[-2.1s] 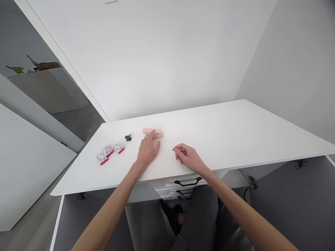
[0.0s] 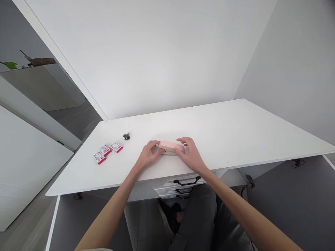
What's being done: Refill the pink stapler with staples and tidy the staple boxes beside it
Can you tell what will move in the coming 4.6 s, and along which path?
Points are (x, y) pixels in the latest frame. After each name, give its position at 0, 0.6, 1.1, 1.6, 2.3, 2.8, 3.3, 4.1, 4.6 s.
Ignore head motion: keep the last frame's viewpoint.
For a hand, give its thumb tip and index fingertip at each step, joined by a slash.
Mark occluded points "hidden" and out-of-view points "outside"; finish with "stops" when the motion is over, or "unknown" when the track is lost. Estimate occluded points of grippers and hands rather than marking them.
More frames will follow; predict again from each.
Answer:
pink stapler: (171, 147) (174, 149) (174, 149) (175, 148) (176, 147) (178, 147) stops
left hand: (164, 148)/(165, 146) (168, 152)/(167, 153) (170, 153)/(168, 153) (171, 153)/(169, 153) (177, 154)/(174, 154) (178, 154)/(175, 152) (177, 155)/(179, 153) (152, 149)/(151, 145) (125, 151)/(120, 144)
right hand: (176, 149)/(177, 141) (171, 153)/(172, 148) (172, 152)/(172, 148) (173, 150)/(172, 147) (176, 145)/(174, 142) (176, 145)/(174, 144) (181, 141)/(176, 145) (191, 136)/(180, 142) (194, 137)/(184, 142)

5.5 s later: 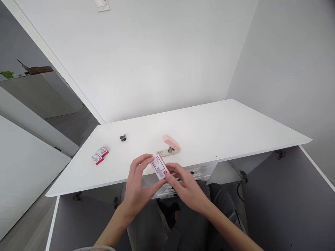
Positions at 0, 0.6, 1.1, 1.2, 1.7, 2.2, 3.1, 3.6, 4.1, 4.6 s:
red and white staple box: (160, 167) (154, 169) (125, 161) (123, 161) (121, 154) (125, 151) (121, 156) (131, 160) (121, 151) (115, 151)
left hand: (164, 177)/(155, 158) (152, 172)/(147, 165) (126, 163)/(125, 163) (124, 162)/(124, 161) (125, 158)/(123, 156) (127, 157)/(130, 159) (122, 157)/(119, 148) (132, 162)/(132, 152) (124, 154)/(119, 151) (119, 153)/(114, 149)
right hand: (166, 174)/(162, 169) (161, 170)/(153, 171) (134, 166)/(136, 160) (131, 166)/(134, 161) (138, 159)/(141, 154) (139, 164)/(141, 159) (138, 155)/(134, 162) (142, 158)/(136, 155) (166, 159)/(162, 152) (203, 141)/(200, 139)

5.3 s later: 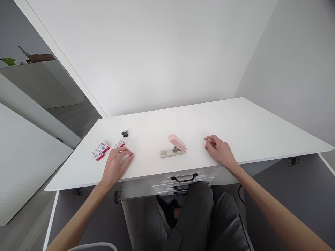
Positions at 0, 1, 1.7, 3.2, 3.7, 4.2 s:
small strip of staples: hidden (168, 144) (174, 147) (174, 148) (168, 144) (165, 140)
left hand: (132, 156)/(132, 155) (169, 145)/(171, 144) (175, 148)/(175, 146) (173, 148)/(173, 150) (167, 142)/(166, 144) (165, 141)/(167, 138)

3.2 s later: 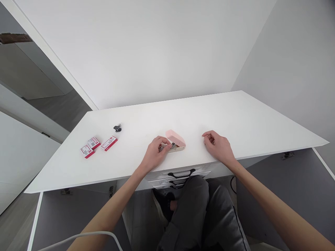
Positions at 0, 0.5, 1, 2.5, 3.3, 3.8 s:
small strip of staples: (172, 145) (165, 140) (162, 136) (173, 145) stops
left hand: (170, 144)/(170, 146) (164, 139)/(163, 141) (161, 137)/(164, 133) (172, 146)/(171, 144) stops

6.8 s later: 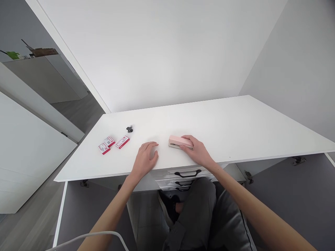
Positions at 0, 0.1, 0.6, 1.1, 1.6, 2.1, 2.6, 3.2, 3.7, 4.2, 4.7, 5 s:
pink stapler: (181, 142) (181, 141) (183, 139) (184, 139) (180, 143) (179, 143) (183, 141) (182, 136) (185, 134) stops
red and white staple box: (122, 142) (122, 142) (122, 142) (122, 142) (122, 142) (122, 142) (129, 142) (175, 142) (179, 139) stops
red and white staple box: (109, 142) (109, 142) (109, 142) (109, 142) (109, 142) (109, 142) (109, 142) (109, 142) (109, 142) (109, 142) (110, 141) (120, 142)
red and white staple box: (104, 148) (104, 148) (104, 148) (104, 148) (104, 148) (104, 148) (104, 148) (104, 148) (104, 148) (103, 147) (102, 147) (111, 147)
left hand: (156, 151)/(159, 146) (156, 152)/(160, 147) (157, 151)/(160, 148) (157, 151)/(160, 148) (168, 157)/(173, 144) (162, 154)/(167, 145) (134, 151)/(130, 142) (172, 151)/(177, 141) (178, 154)/(181, 142) (123, 145)/(115, 136) (112, 145)/(101, 135) (121, 147)/(112, 137)
right hand: (182, 145)/(181, 138) (183, 144)/(182, 138) (184, 142)/(185, 138) (185, 142)/(186, 137) (181, 147)/(180, 140) (181, 147)/(180, 141) (179, 148)/(181, 134) (181, 147)/(182, 131) (185, 142)/(185, 133) (185, 143)/(187, 132) stops

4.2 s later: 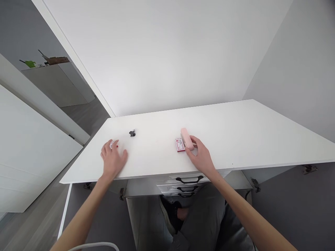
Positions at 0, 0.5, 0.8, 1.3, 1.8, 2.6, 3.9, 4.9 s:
red and white staple box: (114, 144) (114, 145) (123, 146) (179, 143) (183, 141) (181, 145) stops
red and white staple box: (107, 151) (106, 150) (115, 150) (170, 146) (178, 141) (180, 141) stops
black binder clip: (132, 133) (132, 133) (132, 133) (132, 133) (132, 133) (132, 133) (132, 131) (177, 131)
left hand: (126, 149)/(119, 140) (116, 149)/(105, 139) (124, 151)/(116, 140) (178, 151)/(173, 134) (186, 151)/(180, 127) (179, 139)/(175, 138) (133, 133)/(133, 131) (174, 135)/(177, 130)
right hand: (187, 148)/(188, 137) (187, 147)/(190, 136) (187, 146)/(190, 137) (192, 141)/(189, 136) stops

